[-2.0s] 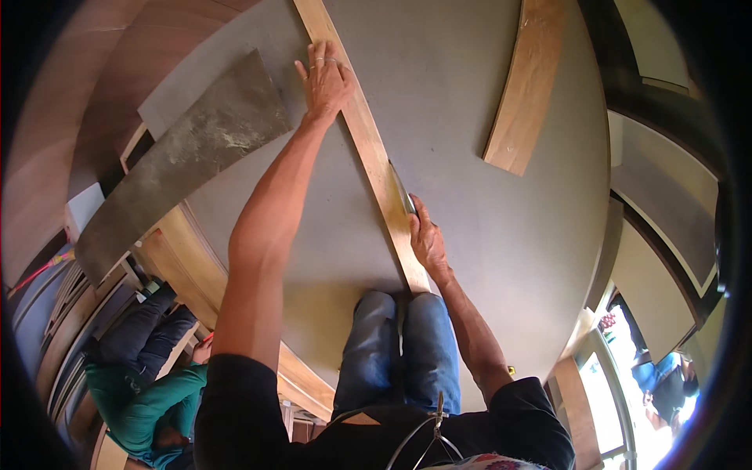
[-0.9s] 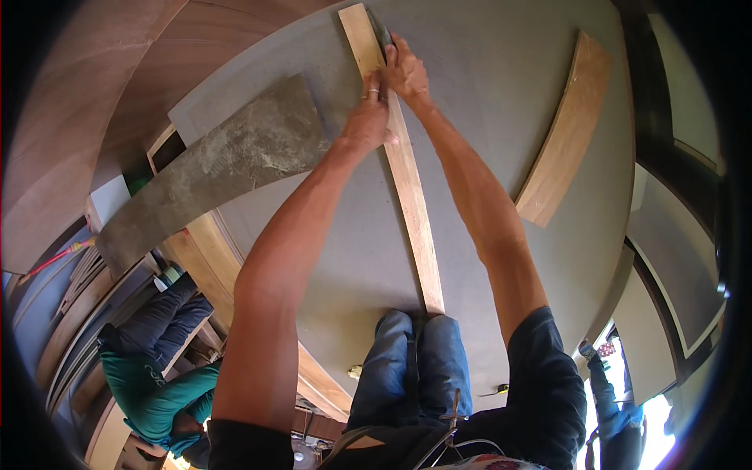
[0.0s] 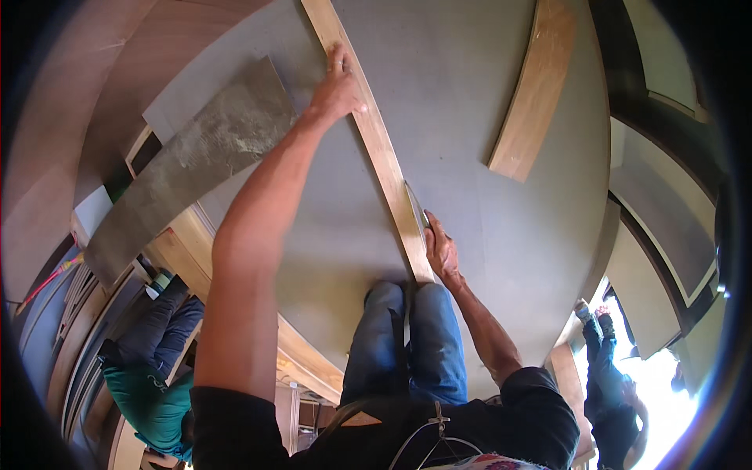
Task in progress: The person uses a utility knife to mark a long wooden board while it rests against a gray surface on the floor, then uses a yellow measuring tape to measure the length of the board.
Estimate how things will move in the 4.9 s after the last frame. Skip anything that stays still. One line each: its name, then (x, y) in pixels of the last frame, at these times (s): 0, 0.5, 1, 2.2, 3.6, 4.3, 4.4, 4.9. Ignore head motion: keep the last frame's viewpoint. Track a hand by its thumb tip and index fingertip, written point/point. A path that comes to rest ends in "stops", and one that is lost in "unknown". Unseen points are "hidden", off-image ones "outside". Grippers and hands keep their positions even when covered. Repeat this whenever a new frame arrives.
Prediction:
gray utility knife: (418, 210) (350, 7) (334, 16) (349, 12) (349, 9) (352, 4) (354, 8) (423, 216)
right hand: (428, 226)/(431, 207) (355, 18)/(360, 8) (339, 28)/(345, 17) (353, 19)/(357, 10) (352, 18)/(357, 10) (351, 18)/(356, 8) (357, 18)/(362, 10) (428, 230)/(430, 214)

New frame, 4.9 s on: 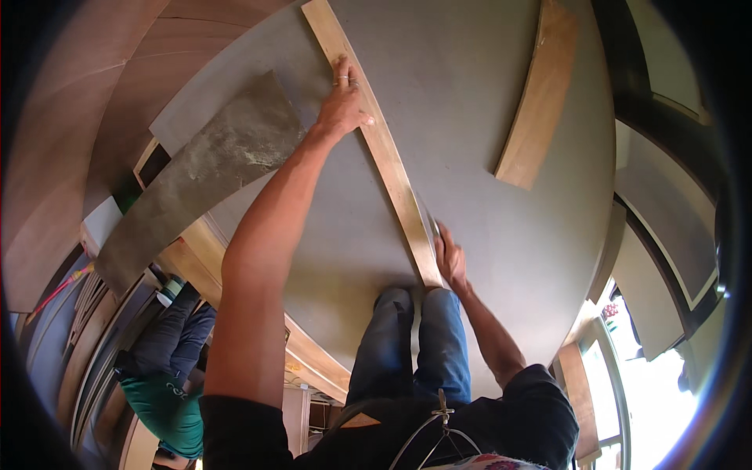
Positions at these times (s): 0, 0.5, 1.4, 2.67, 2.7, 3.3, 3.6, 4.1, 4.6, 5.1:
gray utility knife: (431, 223) (354, 20) (434, 224) (412, 121) (409, 124) (438, 256) (410, 144) (435, 240) (382, 65) (437, 238)
right hand: (436, 238)/(439, 222) (358, 28)/(366, 20) (440, 240)/(443, 223) (414, 124)/(427, 122) (408, 132)/(419, 130) (439, 268)/(446, 264) (409, 153)/(417, 151) (433, 252)/(441, 248) (386, 80)/(400, 75) (435, 246)/(442, 243)

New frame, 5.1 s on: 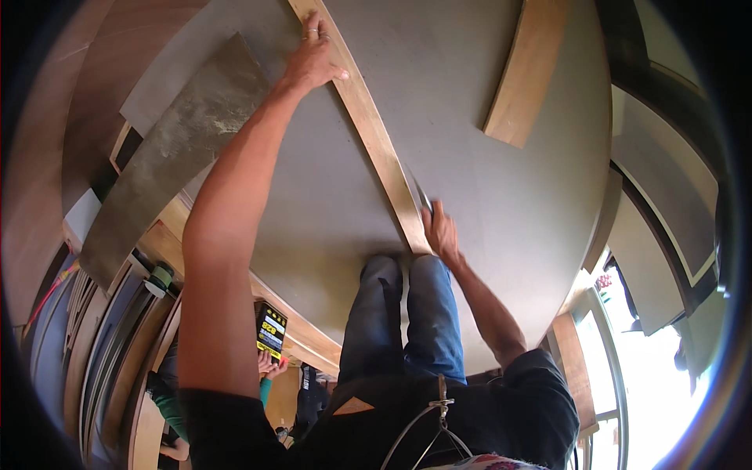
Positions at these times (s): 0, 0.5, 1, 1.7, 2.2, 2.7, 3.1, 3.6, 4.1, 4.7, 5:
gray utility knife: (424, 201) (394, 122) (469, 121) (501, 125) (415, 207) (418, 193) (402, 155) (445, 250) (418, 165) (449, 242) (416, 150)
left hand: (346, 72)/(318, 21) (347, 73)/(320, 20) (345, 72)/(317, 18) (354, 73)/(324, 20) (338, 66)/(313, 12) (399, 175)/(391, 135) (401, 191)/(383, 140) (399, 184)/(385, 134) (408, 183)/(396, 133) (416, 216)/(407, 166) (418, 220)/(407, 170)
right hand: (423, 209)/(431, 206) (390, 135)/(404, 127) (464, 134)/(472, 133) (482, 135)/(490, 138) (405, 213)/(411, 214) (408, 205)/(418, 203) (404, 167)/(412, 161) (448, 258)/(454, 253) (413, 180)/(420, 173) (449, 252)/(455, 245) (416, 164)/(424, 158)

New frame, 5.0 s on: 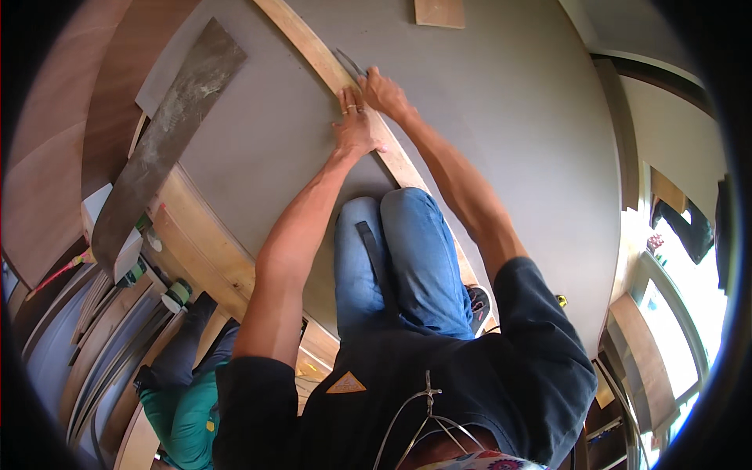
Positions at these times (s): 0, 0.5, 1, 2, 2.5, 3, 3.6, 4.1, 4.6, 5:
gray utility knife: (356, 68) (422, 168) (381, 98) (422, 50) (468, 225) (475, 216) (474, 186) (358, 117) (389, 171) (370, 136)
large gray laminate sheet: (447, 129) (447, 129) (447, 129) (419, 120) (393, 203) stops
left hand: (388, 147)/(354, 90) (382, 149)/(347, 94) (390, 147)/(358, 91) (380, 149)/(345, 95) (368, 144)/(336, 92) (327, 105)/(306, 67) (326, 117)/(305, 80) (339, 135)/(306, 94) stops
right hand: (358, 79)/(371, 78) (429, 176)/(435, 171) (382, 114)/(390, 107) (416, 67)/(428, 64) (462, 231)/(470, 228) (466, 220)/(473, 220) (465, 202)/(462, 202) (358, 126)/(366, 118) (394, 184)/(401, 172) (372, 147)/(379, 140)

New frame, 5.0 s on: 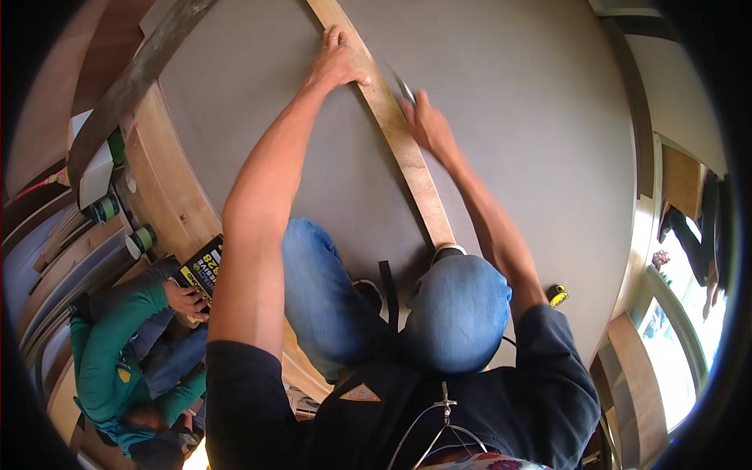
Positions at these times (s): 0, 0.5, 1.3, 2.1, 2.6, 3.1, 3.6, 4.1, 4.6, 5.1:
gray utility knife: (405, 92) (449, 205) (425, 167) (370, 34) (426, 97) (390, 22) (474, 59) (446, 3) (445, 1) (460, 172)
large gray laminate sheet: (463, 135) (463, 135) (463, 135) (463, 135) (463, 135) (463, 135) (463, 135) (441, 97) (446, 107) (465, 191)
left hand: (368, 82)/(339, 33) (374, 80)/(345, 31) (363, 83)/(333, 36) (372, 83)/(345, 29) (373, 81)/(344, 32) (394, 73)/(367, 21) (378, 81)/(349, 30) (370, 82)/(341, 31) (372, 80)/(342, 32) (357, 75)/(335, 32)
right hand: (405, 104)/(416, 100) (452, 221)/(461, 214) (426, 180)/(437, 172) (367, 51)/(376, 45) (425, 110)/(435, 105) (389, 41)/(397, 32) (470, 71)/(482, 69) (434, 21)/(448, 29) (435, 22)/(444, 28) (453, 177)/(462, 171)

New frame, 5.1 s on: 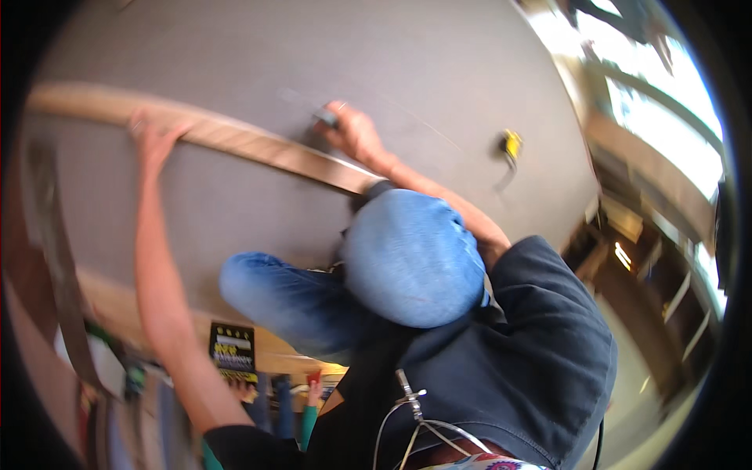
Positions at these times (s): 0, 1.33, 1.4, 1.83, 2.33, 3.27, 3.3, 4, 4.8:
gray utility knife: (324, 117) (396, 180) (394, 178) (301, 148) (379, 179) (369, 159) (434, 170) stops
yellow measuring tape: (511, 145) (511, 145) (511, 145) (511, 145) (511, 145) (511, 145) (511, 145) (363, 144) (281, 185)
left hand: (186, 124)/(144, 111) (266, 137)/(216, 112) (277, 146)/(218, 113) (286, 157)/(217, 126) (286, 158)/(217, 129) (266, 162)/(210, 135) (261, 162)/(205, 140) (345, 158)/(316, 115) (283, 198)/(274, 169)
right hand: (322, 128)/(325, 116) (385, 185)/(389, 164) (382, 178)/(390, 162) (303, 145)/(311, 133) (383, 180)/(391, 172) (385, 144)/(392, 128) (401, 142)/(408, 125) (348, 164)/(363, 119) (296, 146)/(295, 153)

